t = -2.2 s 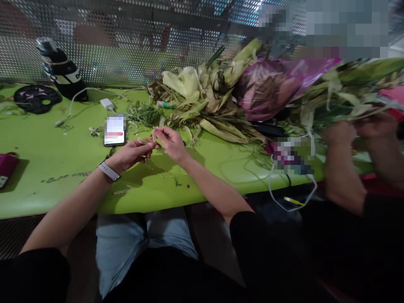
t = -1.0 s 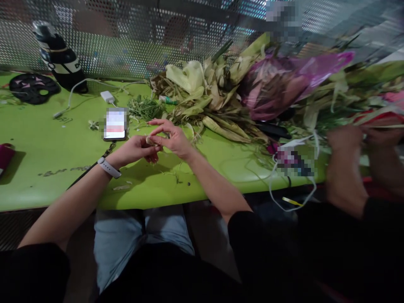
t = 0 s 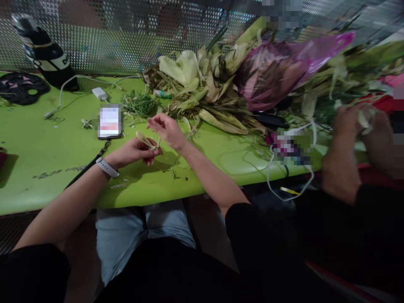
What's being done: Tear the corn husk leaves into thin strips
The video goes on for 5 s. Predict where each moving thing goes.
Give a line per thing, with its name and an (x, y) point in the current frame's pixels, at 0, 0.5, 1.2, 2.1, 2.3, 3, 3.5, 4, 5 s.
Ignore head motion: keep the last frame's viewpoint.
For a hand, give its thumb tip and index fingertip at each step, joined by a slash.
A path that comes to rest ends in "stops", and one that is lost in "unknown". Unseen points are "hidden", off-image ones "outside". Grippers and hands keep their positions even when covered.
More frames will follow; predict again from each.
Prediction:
small knotted corn husk strip: (151, 146) (151, 141) (141, 126) (139, 126) (139, 128) (144, 131) (149, 140) stops
left hand: (161, 155)/(158, 156) (155, 142)/(153, 149) (142, 124)/(144, 125) (145, 128)/(139, 133) (147, 132)/(143, 134) (149, 138)/(145, 136) (154, 148)/(151, 150) (158, 147)/(151, 154) (150, 132)/(155, 145)
right hand: (147, 120)/(151, 130) (145, 121)/(157, 134) (136, 138)/(142, 146) (146, 128)/(150, 135) (147, 128)/(150, 136) (152, 120)/(156, 139) (146, 128)/(159, 139) (144, 135)/(142, 136) (156, 111)/(156, 127)

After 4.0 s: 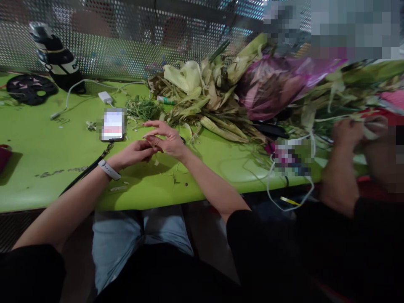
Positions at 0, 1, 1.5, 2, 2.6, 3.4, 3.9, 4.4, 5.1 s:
small knotted corn husk strip: (153, 145) (154, 144) (152, 141) (141, 127) (140, 130) (143, 130) (150, 140) (152, 133) (149, 134)
left hand: (160, 151)/(153, 158) (154, 137)/(157, 149) (154, 138)/(155, 147) unknown
right hand: (147, 139)/(145, 140) (160, 117)/(159, 132) (153, 123)/(162, 138) (142, 135)/(145, 145) (140, 140)/(147, 146) (146, 133)/(152, 145) (148, 133)/(154, 139) (149, 129)/(152, 130) (154, 125)/(158, 139)

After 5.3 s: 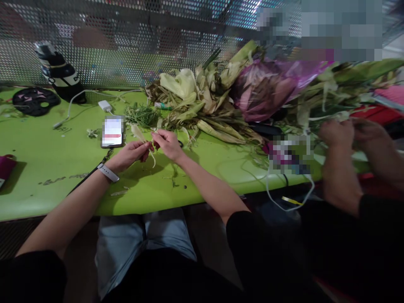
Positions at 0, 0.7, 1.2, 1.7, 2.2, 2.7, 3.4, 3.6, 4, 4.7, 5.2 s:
small knotted corn husk strip: (151, 146) (139, 132) (137, 134) (140, 133) (139, 134) (149, 143) (150, 152) (151, 153) (151, 144) (150, 151) (150, 131)
left hand: (151, 144)/(151, 153) (142, 134)/(143, 134) (139, 133)/(139, 132) (142, 134)/(144, 136) (143, 137)/(140, 136) (151, 146)/(152, 148) (155, 156)/(155, 155) (155, 155)/(153, 157) (151, 146)/(153, 153) (154, 152)/(151, 160) (122, 122)/(124, 125)
right hand: (149, 132)/(157, 145) (139, 142)/(141, 148) (138, 148)/(144, 154) (148, 135)/(153, 143) (141, 142)/(149, 149) (148, 135)/(158, 146) (146, 137)/(144, 134) (143, 144)/(142, 141) (150, 133)/(151, 134) (146, 140)/(146, 143) (162, 125)/(163, 128)

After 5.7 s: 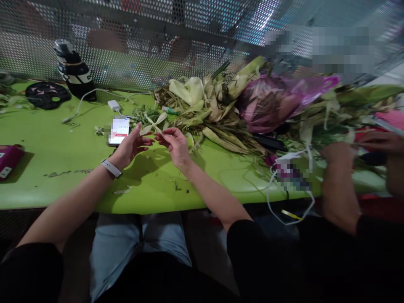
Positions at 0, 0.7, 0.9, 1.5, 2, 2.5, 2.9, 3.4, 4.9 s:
small knotted corn husk strip: (154, 126) (150, 132) (150, 131) (143, 130) (152, 137) (154, 138) (153, 138) (150, 134) (153, 138)
left hand: (144, 127)/(153, 135) (150, 138)/(149, 135) (151, 137)/(149, 136) (147, 135)/(142, 133) (153, 145)/(152, 144) (152, 145)/(151, 143) (152, 143)/(152, 143) (149, 137)/(146, 138) (154, 146)/(154, 144)
right hand: (163, 135)/(165, 133) (149, 145)/(153, 143) (150, 145)/(154, 142) (150, 144)/(151, 144) (155, 137)/(157, 140) (156, 138)/(158, 142) (156, 139)/(159, 141) (153, 141)/(154, 144) (154, 140)/(154, 141)

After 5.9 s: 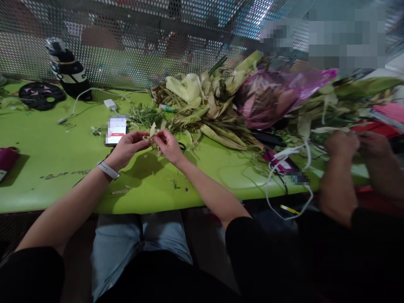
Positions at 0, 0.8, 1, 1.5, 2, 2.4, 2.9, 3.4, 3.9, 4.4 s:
left hand: (151, 141)/(149, 137) (146, 136)/(143, 130) (146, 136)/(144, 131) (144, 134)/(141, 132) (146, 139)/(144, 134) (151, 140)/(149, 137) (152, 142)/(150, 141) (151, 143)/(152, 139) (152, 143)/(150, 139) (151, 144)/(147, 140)
right hand: (153, 136)/(156, 139) (150, 143)/(149, 143) (146, 146)/(146, 144) (147, 144)/(150, 142) (149, 143)/(148, 143) (154, 138)/(152, 138) (151, 139)/(151, 140) (153, 137)/(155, 139) stops

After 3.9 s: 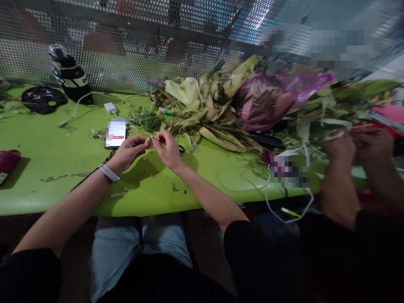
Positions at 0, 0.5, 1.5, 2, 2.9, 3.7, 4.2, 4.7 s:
right hand: (151, 138)/(156, 141) (151, 138)/(156, 142) (149, 144)/(147, 140) (151, 140)/(152, 138) (154, 144)/(155, 133) stops

